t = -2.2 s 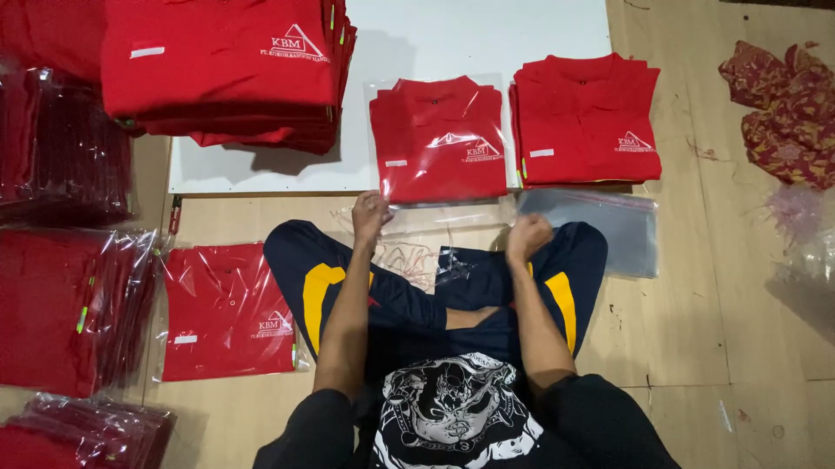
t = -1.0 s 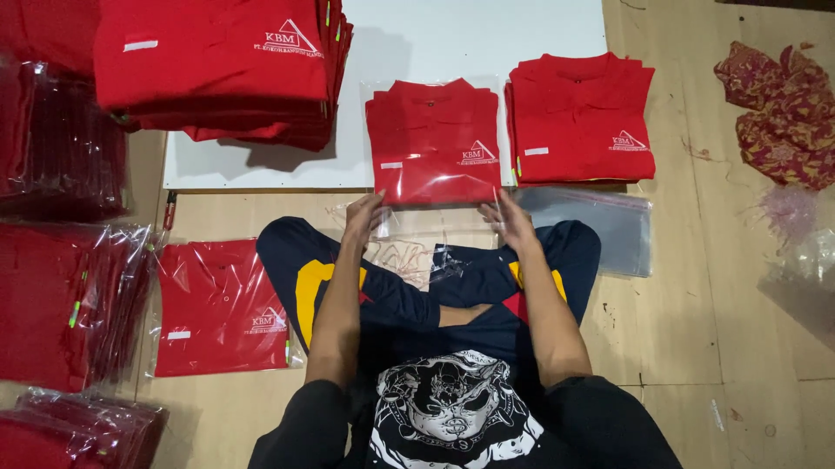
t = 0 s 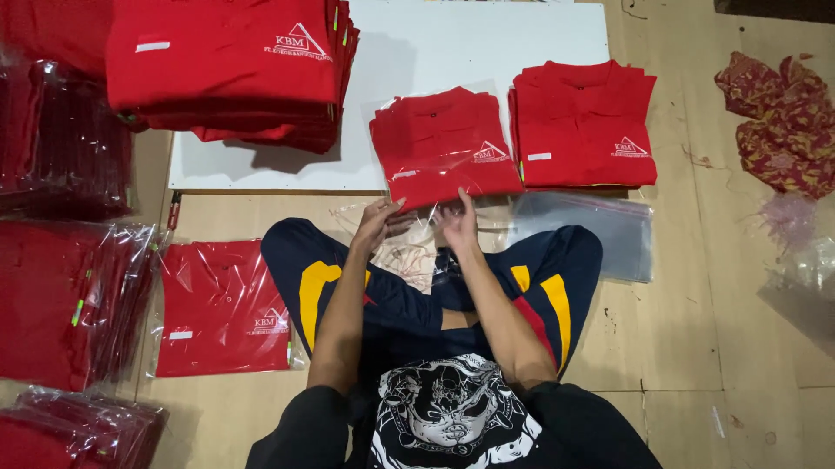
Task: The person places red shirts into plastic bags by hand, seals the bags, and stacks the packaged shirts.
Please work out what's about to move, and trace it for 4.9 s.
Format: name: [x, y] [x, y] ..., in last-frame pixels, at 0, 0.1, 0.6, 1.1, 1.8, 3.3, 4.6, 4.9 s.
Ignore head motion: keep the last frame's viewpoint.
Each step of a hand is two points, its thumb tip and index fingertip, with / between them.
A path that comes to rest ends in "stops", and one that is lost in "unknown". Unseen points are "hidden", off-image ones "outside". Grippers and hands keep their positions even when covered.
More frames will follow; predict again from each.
red polo shirt in clear plastic bag: [444, 149] [446, 152] [467, 62] [432, 136] [441, 146] [437, 142] stops
left hand: [403, 198]/[397, 205] [388, 192]/[393, 201] [374, 196]/[383, 200] [371, 191]/[388, 195] [391, 196]/[388, 202] [386, 198]/[377, 199] [384, 207]/[382, 209] [383, 208]/[383, 209]
right hand: [456, 190]/[456, 200] [461, 184]/[461, 190] [443, 122]/[452, 102] [441, 207]/[432, 183] [457, 227]/[458, 186] [470, 223]/[462, 190] [385, 224]/[381, 219] [384, 222]/[386, 219]

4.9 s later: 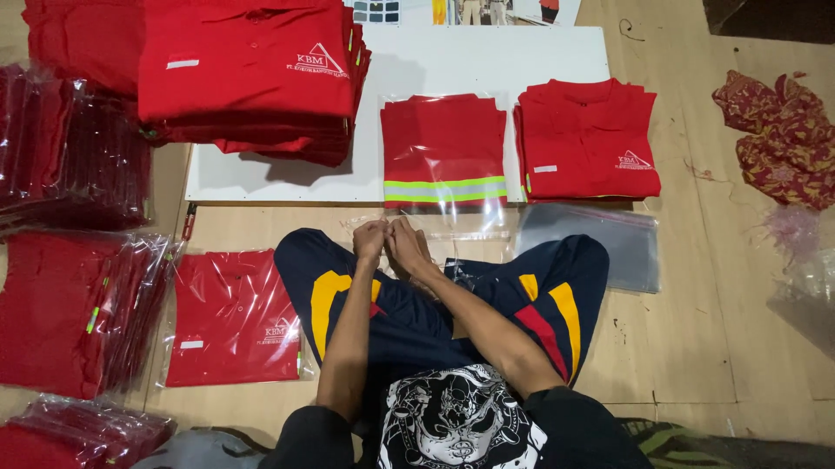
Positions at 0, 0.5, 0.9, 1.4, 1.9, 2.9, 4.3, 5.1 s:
left hand: [386, 221]/[386, 223] [384, 221]/[387, 230] [385, 221]/[386, 229] [375, 223]/[381, 229] [371, 219]/[374, 226] [371, 218]/[374, 226] [366, 212]/[367, 221] [370, 207]/[361, 199]
right hand: [388, 235]/[389, 232] [387, 235]/[388, 233] [387, 236]/[387, 233] [394, 234]/[402, 246] [482, 227]/[479, 232] [487, 233]/[510, 229] [418, 282]/[412, 276] [493, 212]/[498, 211]

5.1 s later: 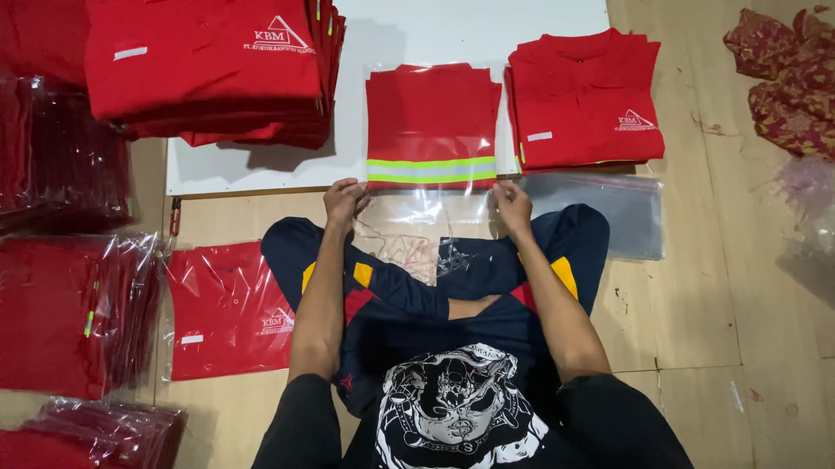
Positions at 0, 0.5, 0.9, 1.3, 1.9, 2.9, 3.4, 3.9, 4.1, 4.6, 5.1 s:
left hand: [363, 189]/[354, 181] [363, 183]/[354, 184] [365, 185]/[351, 184] [359, 181]/[356, 182] [362, 206]/[360, 202] [363, 203]/[367, 199] [358, 202]/[360, 202] [356, 204]/[358, 203] [357, 207]/[359, 203] [364, 210]/[364, 210] [362, 207]/[362, 202]
right hand: [492, 186]/[498, 185] [494, 181]/[496, 175] [494, 186]/[506, 173] [505, 188]/[493, 182] [502, 197]/[497, 191] [498, 198]/[501, 200] [499, 197]/[497, 194] [505, 196]/[497, 190] [508, 195]/[497, 185] [499, 201]/[497, 193] [502, 186]/[496, 182]

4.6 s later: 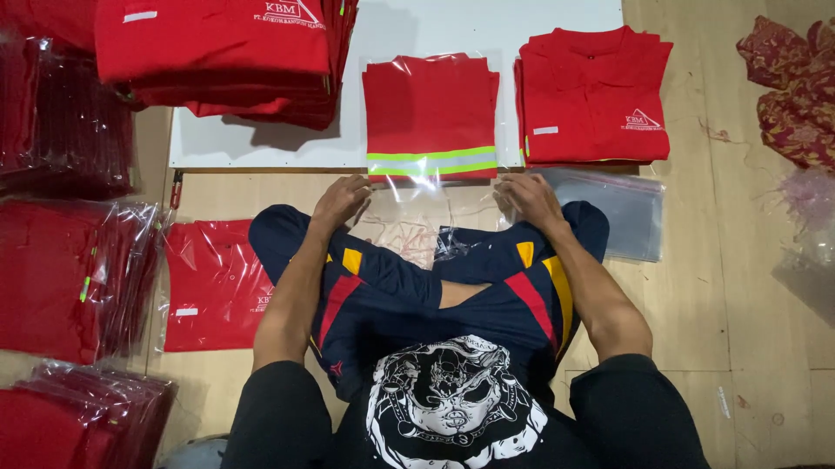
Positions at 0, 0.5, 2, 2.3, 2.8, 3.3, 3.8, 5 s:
left hand: [366, 196]/[366, 196] [364, 192]/[365, 188] [356, 182]/[357, 180] [357, 182]/[355, 179] [360, 170]/[354, 170] [359, 161]/[356, 165] [358, 163]/[357, 167] [403, 169]/[400, 139]
right hand: [502, 193]/[501, 185] [507, 178]/[501, 175] [504, 166]/[507, 163] [506, 166]/[507, 165] [502, 160]/[504, 163] [504, 157]/[504, 161] [506, 165]/[504, 169] [458, 160]/[459, 144]

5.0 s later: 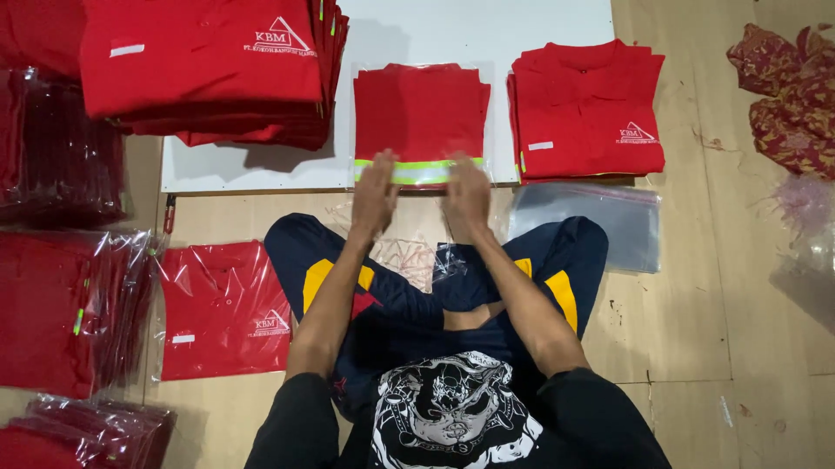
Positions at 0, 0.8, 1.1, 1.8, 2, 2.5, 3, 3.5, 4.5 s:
red polo shirt in clear plastic bag: [421, 126] [415, 128] [414, 127] [416, 130] [417, 133] [419, 134] [420, 134] [421, 140] [451, 69]
left hand: [399, 184]/[394, 155] [419, 199]/[404, 162] [413, 203]/[402, 166] [403, 206]/[397, 168] [399, 198]/[383, 161] [392, 193]/[375, 165] [391, 191]/[375, 166] [373, 185]/[369, 180] [390, 194]/[391, 183]
right hand: [452, 174]/[453, 158] [423, 202]/[432, 160] [438, 202]/[445, 157] [461, 203]/[479, 159] [460, 203]/[483, 159] [468, 203]/[479, 162] [470, 205]/[483, 160] [454, 190]/[452, 204] [447, 135]/[436, 97]

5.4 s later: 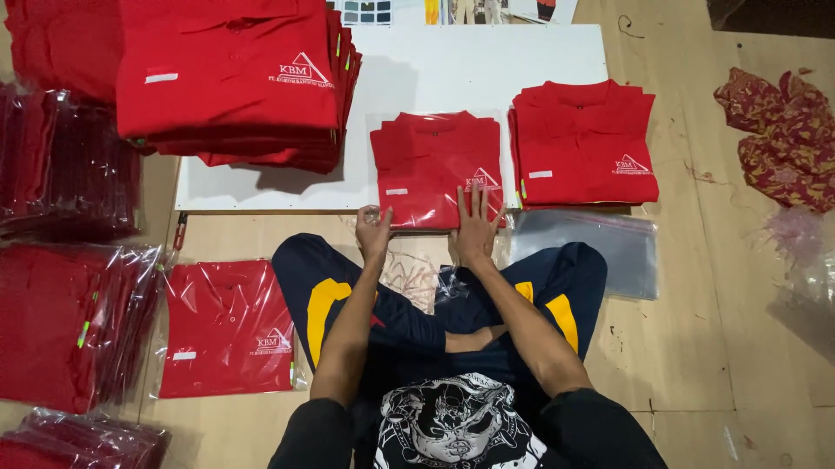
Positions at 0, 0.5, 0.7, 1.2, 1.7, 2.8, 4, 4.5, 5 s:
red polo shirt in clear plastic bag: [437, 171] [437, 175] [437, 181] [439, 176] [440, 187] [441, 191] [438, 188] [437, 180] [438, 206]
left hand: [392, 209]/[377, 208] [410, 188]/[401, 168] [423, 193]/[411, 176] [424, 191]/[415, 170] [435, 186]/[432, 163] [431, 180]/[429, 158] [430, 175]/[429, 153] [390, 179]/[367, 161] [395, 197]/[384, 195]
right hand: [454, 231]/[458, 187] [468, 213]/[468, 193] [451, 188]/[462, 164] [448, 186]/[459, 165] [441, 182]/[452, 160] [439, 181]/[447, 160] [436, 176]/[448, 154] [482, 174]/[503, 155] [478, 201]/[490, 203]

